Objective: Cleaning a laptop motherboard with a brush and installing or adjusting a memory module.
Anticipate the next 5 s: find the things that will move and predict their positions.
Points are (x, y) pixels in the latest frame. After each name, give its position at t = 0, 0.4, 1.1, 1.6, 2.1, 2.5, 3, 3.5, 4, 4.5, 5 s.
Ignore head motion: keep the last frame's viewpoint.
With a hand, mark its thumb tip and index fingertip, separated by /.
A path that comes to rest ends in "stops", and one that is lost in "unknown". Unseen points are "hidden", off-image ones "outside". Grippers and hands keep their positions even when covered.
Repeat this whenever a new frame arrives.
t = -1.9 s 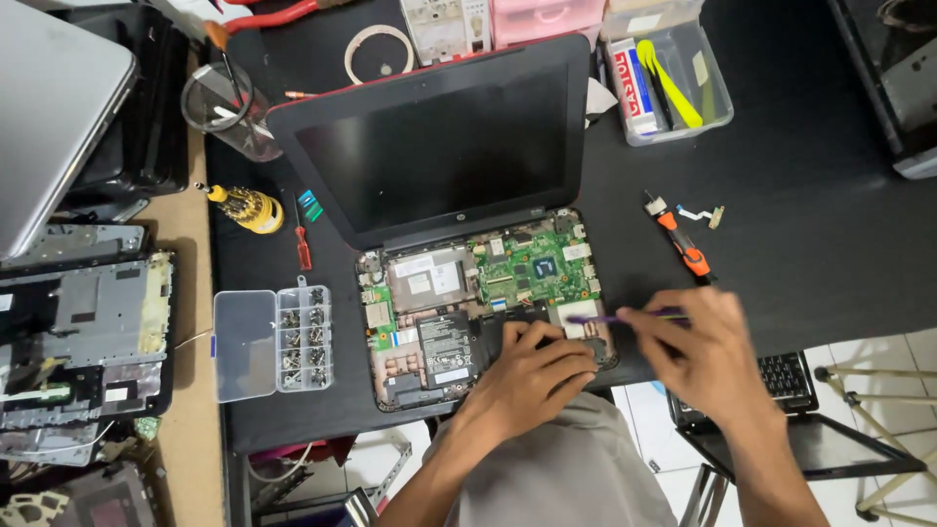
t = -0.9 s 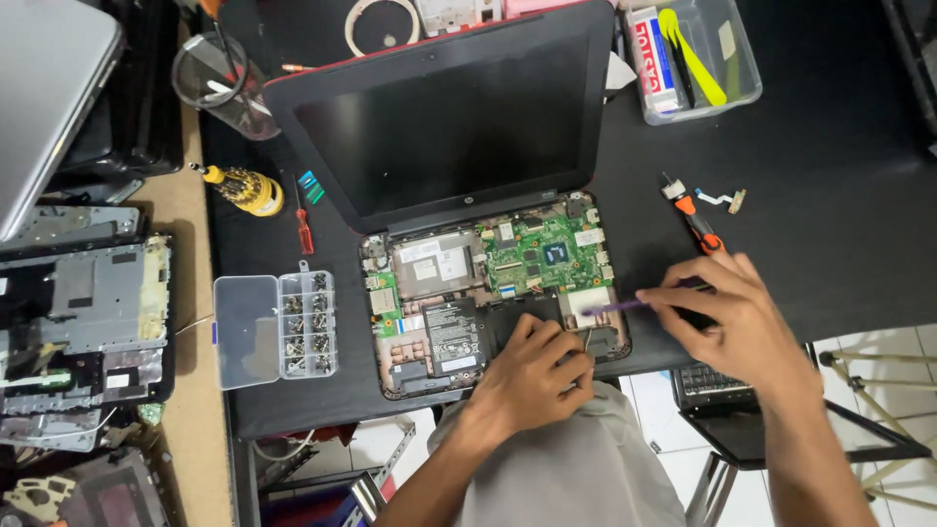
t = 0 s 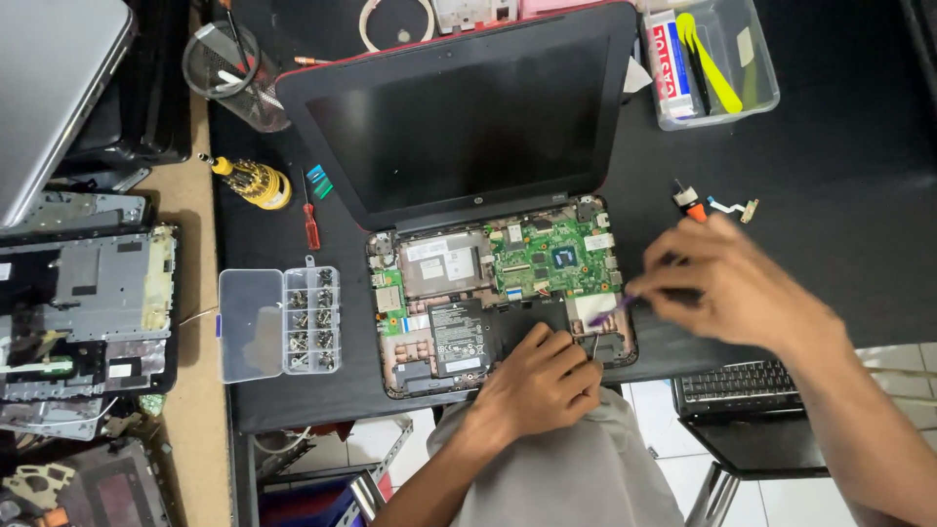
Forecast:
purple toothbrush: (634, 297) (619, 290) (637, 309) (620, 303) (601, 276) (601, 267) (600, 277) (633, 289) (673, 303) (655, 277) (639, 305)
right hand: (646, 306)/(631, 298) (629, 299)/(619, 291) (653, 313)/(644, 309) (636, 310)/(629, 300) (600, 285)/(605, 270) (600, 272)/(603, 256) (602, 276)/(602, 273) (632, 293)/(647, 279) (690, 308)/(678, 295) (653, 252)/(681, 288) (637, 306)/(668, 309)

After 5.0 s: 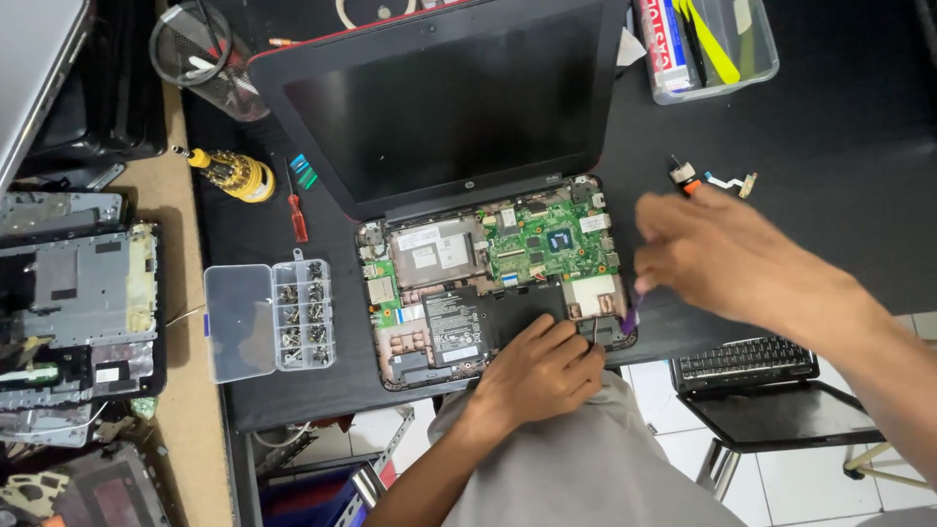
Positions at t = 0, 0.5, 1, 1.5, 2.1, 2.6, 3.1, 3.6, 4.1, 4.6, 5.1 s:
purple toothbrush: (641, 290) (673, 240) (693, 338) (648, 304) (633, 277) (617, 254) (656, 237) (646, 214) (651, 210) (685, 227) (682, 233)
left hand: (596, 353)/(587, 361) (595, 334)/(592, 331) (574, 311)/(577, 308) (574, 318)/(576, 317) (561, 324)/(560, 327) (528, 311)/(527, 285) (540, 313)/(539, 279) (541, 312)/(540, 277) (548, 294)/(540, 269) (590, 249)/(588, 216) (590, 240)/(589, 224)
right hand: (639, 291)/(671, 293) (690, 239)/(696, 214) (650, 320)/(647, 305) (670, 316)/(656, 320) (677, 271)/(635, 272) (645, 251)/(623, 246) (697, 228)/(664, 229) (686, 205)/(648, 210) (683, 208)/(667, 203) (714, 233)/(704, 227) (711, 240)/(700, 233)

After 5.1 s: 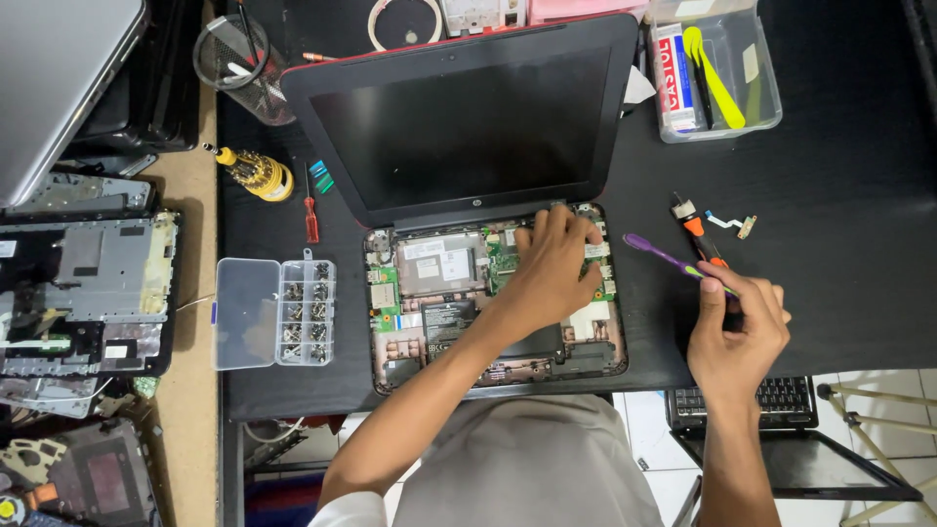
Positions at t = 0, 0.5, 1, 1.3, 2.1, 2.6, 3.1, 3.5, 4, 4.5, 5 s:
purple toothbrush: (682, 266) (679, 268) (680, 267) (681, 268) (684, 267) (688, 265) (655, 277) (669, 270) (686, 275) (669, 267) (641, 279)
left hand: (592, 265)/(593, 249) (596, 269)/(596, 244) (596, 268)/(597, 246) (596, 269)/(599, 251) (587, 252)/(594, 231) (601, 242)/(604, 234) (609, 226)/(612, 228) (588, 240)/(608, 234) (599, 248)/(609, 230) (604, 259)/(600, 242) (614, 254)/(610, 254)
right hand: (710, 276)/(700, 267) (707, 277)/(698, 271) (708, 277)/(701, 270) (708, 277)/(703, 270) (711, 278)/(705, 270) (708, 277)/(711, 269) (672, 279)/(678, 278) (684, 278)/(689, 273) (710, 282)/(708, 278) (690, 276)/(692, 272) (664, 286)/(663, 281)

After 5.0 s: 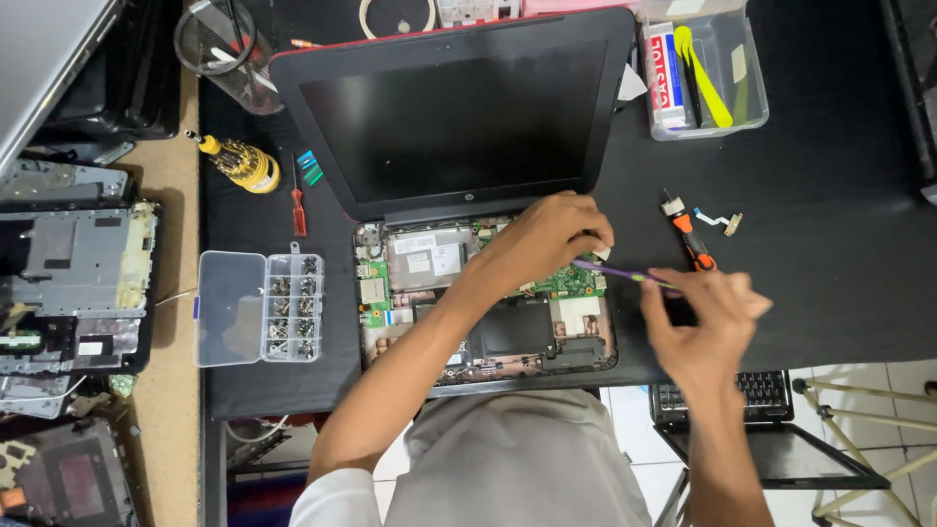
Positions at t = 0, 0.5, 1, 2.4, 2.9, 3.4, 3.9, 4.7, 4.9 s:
purple toothbrush: (631, 275) (609, 281) (630, 268) (672, 234) (691, 235) (707, 289) (711, 291) (675, 296) (666, 294)
small white sticker label: (602, 252) (605, 244) (586, 244) hidden (600, 219) (635, 237) (550, 240) (433, 244) (397, 241)
left hand: (604, 249)/(600, 250) (606, 240)/(601, 248) (523, 238)/(544, 218) (551, 259)/(569, 254) (594, 217)/(593, 224) (620, 235)/(622, 245) (539, 247)/(540, 251) (431, 260)/(422, 264) (392, 247)/(390, 231)
right hand: (653, 281)/(652, 277) (626, 281)/(626, 277) (642, 268)/(644, 268) (690, 239)/(690, 238) (710, 244)/(712, 239) (675, 249)/(674, 251) (673, 253)/(660, 268) (648, 261)/(638, 280) (646, 261)/(636, 279)

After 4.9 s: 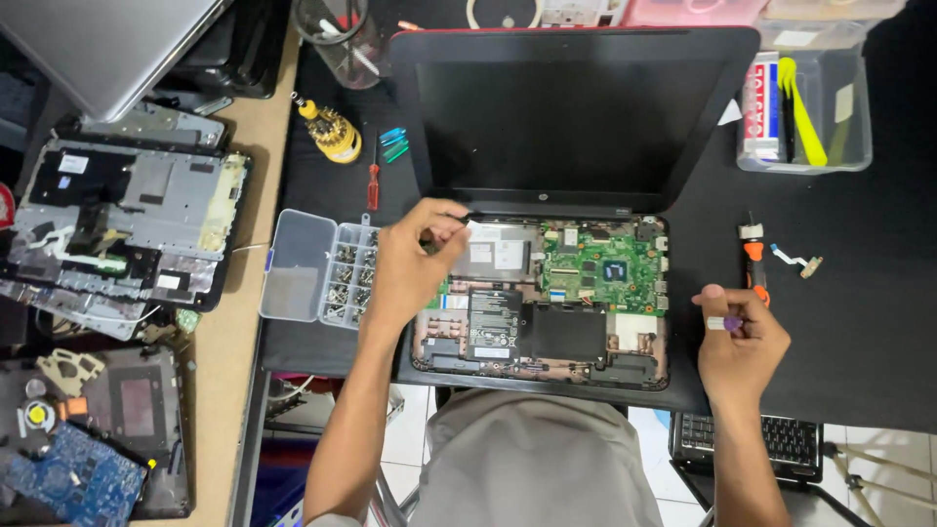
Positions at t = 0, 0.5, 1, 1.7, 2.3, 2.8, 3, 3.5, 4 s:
purple toothbrush: (731, 325) (723, 320) (710, 283) (731, 269) (713, 277) (673, 304) (674, 321) (667, 297) (670, 320)
left hand: (466, 233)/(467, 217) (472, 255)/(463, 241) (481, 231)/(460, 229) (557, 306)/(602, 288) stops
right hand: (715, 288)/(700, 305) (710, 287)/(698, 302) (695, 306)/(699, 292) (752, 269)/(764, 282) (730, 289)/(742, 298) (682, 324)/(673, 343) (678, 346)/(679, 368) (671, 320)/(670, 346) (672, 347)/(674, 374)

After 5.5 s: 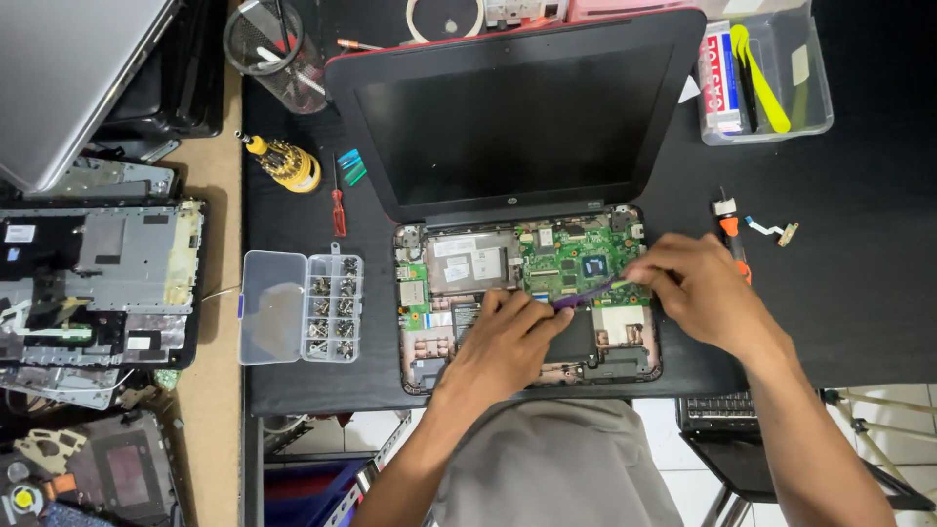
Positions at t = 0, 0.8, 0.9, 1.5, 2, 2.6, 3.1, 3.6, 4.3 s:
purple toothbrush: (612, 285) (585, 264) (590, 262) (620, 252) (631, 261) (641, 267) (643, 268) (648, 270) (665, 271)
left hand: (546, 326)/(568, 314) (524, 298)/(527, 282) (532, 293)/(526, 288) (533, 284)/(527, 295) (528, 285)/(527, 296) (514, 291)/(527, 301) (528, 280)/(519, 312) (492, 299)/(534, 297) (520, 289)/(552, 295)
right hand: (638, 269)/(627, 282) (607, 252)/(602, 257) (621, 250)/(611, 255) (653, 245)/(649, 249) (666, 255)/(658, 256) (673, 263)/(667, 262) (675, 264)/(670, 264) (678, 268)/(674, 269) (681, 277)/(677, 271)

